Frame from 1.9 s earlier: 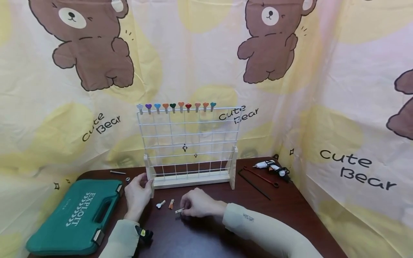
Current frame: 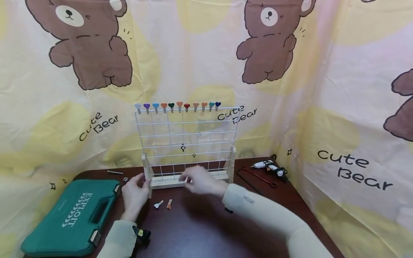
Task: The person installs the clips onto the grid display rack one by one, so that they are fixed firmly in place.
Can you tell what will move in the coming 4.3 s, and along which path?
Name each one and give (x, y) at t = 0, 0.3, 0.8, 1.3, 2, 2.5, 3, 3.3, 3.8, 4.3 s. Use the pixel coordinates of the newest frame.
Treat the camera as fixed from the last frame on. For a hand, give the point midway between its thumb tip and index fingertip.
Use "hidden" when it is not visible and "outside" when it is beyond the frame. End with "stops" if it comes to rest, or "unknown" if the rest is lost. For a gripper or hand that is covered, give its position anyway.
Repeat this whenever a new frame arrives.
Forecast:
orange heart clip: (169, 204) (169, 204) (170, 203) (207, 137) (225, 104) stops
white heart clip: (158, 204) (158, 204) (158, 204) (158, 204) (158, 204) (158, 204) (158, 205) (158, 206) (186, 184) (235, 106)
right hand: (184, 182) (171, 205) (172, 204) (208, 136) (226, 101) (213, 128) (161, 202) (160, 208) (187, 186) (236, 106)

